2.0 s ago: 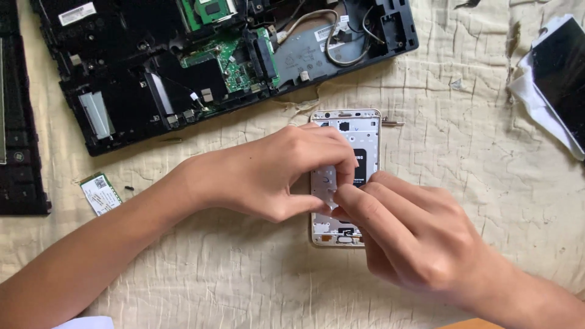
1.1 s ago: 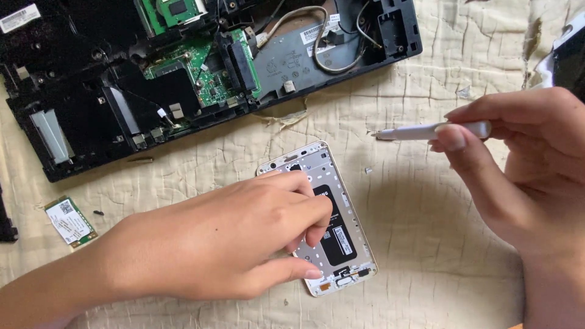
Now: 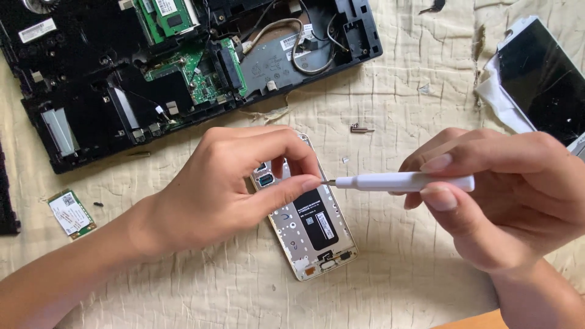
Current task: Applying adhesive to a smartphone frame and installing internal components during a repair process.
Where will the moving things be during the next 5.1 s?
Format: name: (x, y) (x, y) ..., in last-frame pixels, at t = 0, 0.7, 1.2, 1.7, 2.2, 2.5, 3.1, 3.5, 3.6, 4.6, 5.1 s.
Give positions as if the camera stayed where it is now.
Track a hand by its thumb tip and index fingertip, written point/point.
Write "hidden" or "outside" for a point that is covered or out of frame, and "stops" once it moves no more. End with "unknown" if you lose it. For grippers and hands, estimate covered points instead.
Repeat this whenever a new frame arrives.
white precision screwdriver: (400, 182) (381, 206) (369, 205) (368, 206) (368, 208) (369, 205) (370, 203) (370, 201) (371, 201) (364, 196) (359, 190)
left hand: (319, 183)/(313, 183) (302, 157)/(313, 176) (301, 155)/(308, 173) (303, 158)/(311, 173) (303, 156)/(309, 172) (303, 160)/(310, 171) (301, 155)/(310, 170) (302, 157)/(310, 169) (304, 156)/(309, 168) (302, 153)/(310, 162) (297, 145)/(304, 164)
right hand: (436, 181)/(451, 165) (408, 233)/(420, 211) (387, 231)/(398, 208) (382, 231)/(398, 208) (380, 230)/(402, 212) (384, 228)/(398, 206) (387, 227)/(403, 202) (390, 224)/(403, 200) (390, 224)/(400, 199) (370, 228)/(383, 200) unknown

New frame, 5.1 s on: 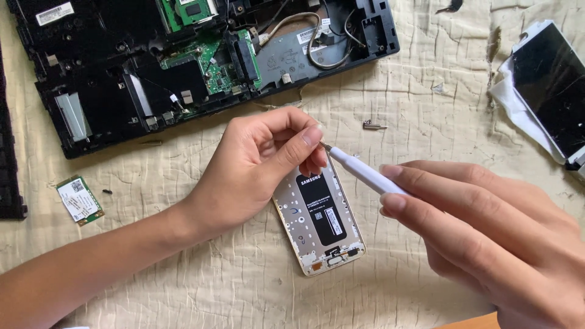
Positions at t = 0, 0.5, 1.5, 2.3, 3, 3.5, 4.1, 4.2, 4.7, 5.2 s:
white precision screwdriver: (383, 183) (378, 176) (375, 172) (374, 174) (375, 173) (379, 172) (377, 170) (375, 173) (366, 172) (371, 157)
left hand: (320, 136)/(325, 156) (319, 134)/(325, 150) (314, 130)/(317, 153) (317, 133)/(318, 159) (317, 135)/(318, 160) (320, 136)/(320, 159) (317, 136)/(320, 158) (317, 136)/(320, 158) (313, 131)/(317, 150) (310, 132)/(315, 140)

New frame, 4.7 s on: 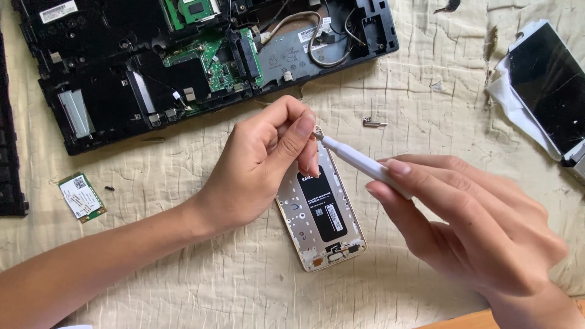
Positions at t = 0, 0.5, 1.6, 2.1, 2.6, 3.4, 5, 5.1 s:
white precision screwdriver: (366, 164) (370, 150) (371, 159) (371, 158) (377, 165) (404, 185) hidden hidden
left hand: (313, 124)/(317, 143) (310, 125)/(316, 134) (312, 121)/(321, 134) (316, 126)/(324, 136) (319, 137)/(324, 142) (334, 168)/(338, 162) (259, 276)/(285, 115) (271, 274)/(289, 206)
right hand: (373, 179)/(398, 170) (381, 167)/(410, 152) (384, 168)/(407, 159) (384, 165)/(405, 156) (389, 180)/(415, 167) (424, 196)/(452, 175) unknown

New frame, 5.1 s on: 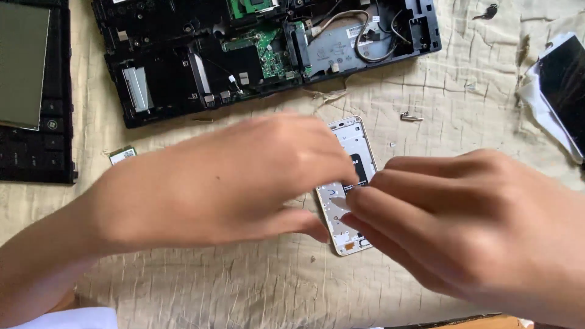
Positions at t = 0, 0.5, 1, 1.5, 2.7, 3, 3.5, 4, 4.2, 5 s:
left hand: (325, 248)/(345, 187) (324, 204)/(300, 216) (327, 207)/(302, 217) (325, 209)/(319, 225) (330, 220)/(356, 216) (331, 234)/(347, 215) (333, 225)/(338, 223) (339, 218)/(347, 227) (338, 234)/(358, 217) (332, 224)/(347, 226)

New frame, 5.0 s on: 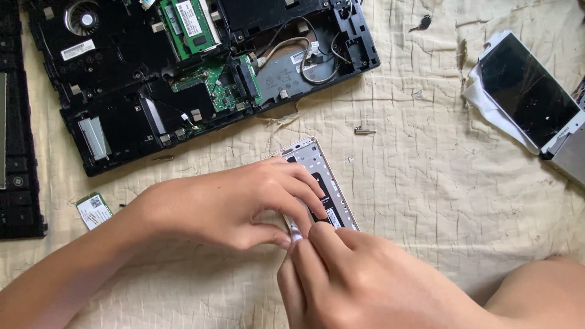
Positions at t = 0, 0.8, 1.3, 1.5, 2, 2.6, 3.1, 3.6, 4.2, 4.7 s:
Samsung smartphone frame: (315, 201) (311, 200) (314, 200) (313, 197) (317, 204) (316, 208) (327, 202) (311, 167) (314, 162) (319, 156)
white precision screwdriver: hidden hidden hidden hidden hidden hidden (444, 83) (430, 63) (410, 100) (393, 141)
left hand: (294, 243)/(309, 243) (296, 236)/(301, 247) (296, 221)/(299, 231) (292, 221)/(304, 232) (286, 233)/(298, 228) (282, 232)/(294, 226) (294, 268)/(356, 197) (329, 205)/(315, 135) (336, 199)/(314, 130) (333, 182)/(322, 147)
right hand: (285, 261)/(322, 282) (292, 249)/(307, 251) (297, 238)/(311, 260) (294, 243)/(306, 251) (300, 251)/(303, 264) (315, 257)/(298, 257) (426, 82)/(426, 75) (414, 60)/(421, 55) (393, 94)/(406, 103) (377, 139)/(385, 140)

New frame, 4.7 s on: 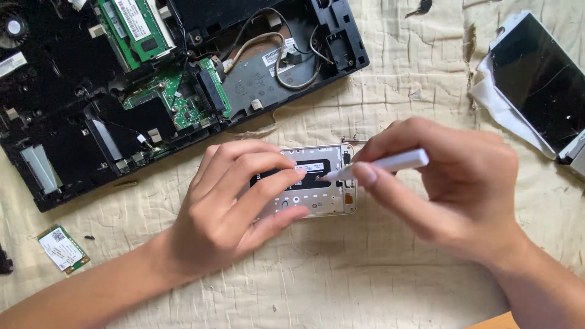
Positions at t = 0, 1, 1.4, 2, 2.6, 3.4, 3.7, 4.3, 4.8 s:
Samsung smartphone frame: (292, 182) (289, 186) (292, 188) (286, 189) stops
white precision screwdriver: (377, 166) (366, 187) (362, 180) (342, 189) (325, 180) (325, 187) (324, 188) (337, 187) (337, 185)
left hand: (311, 210)/(296, 171) (298, 202)/(294, 197) (292, 195)/(297, 183) (283, 191)/(287, 182) (279, 197)/(293, 179) (276, 204)/(292, 185) (275, 202)/(289, 188) (275, 203)/(289, 189) (277, 203)/(293, 183)
right hand: (358, 165)/(367, 165) (346, 190)/(351, 188) (344, 181)/(348, 179) (332, 203)/(339, 193) (334, 190)/(328, 177) (333, 195)/(329, 183) (335, 195)/(328, 183) (340, 197)/(326, 180) (340, 194)/(329, 179)

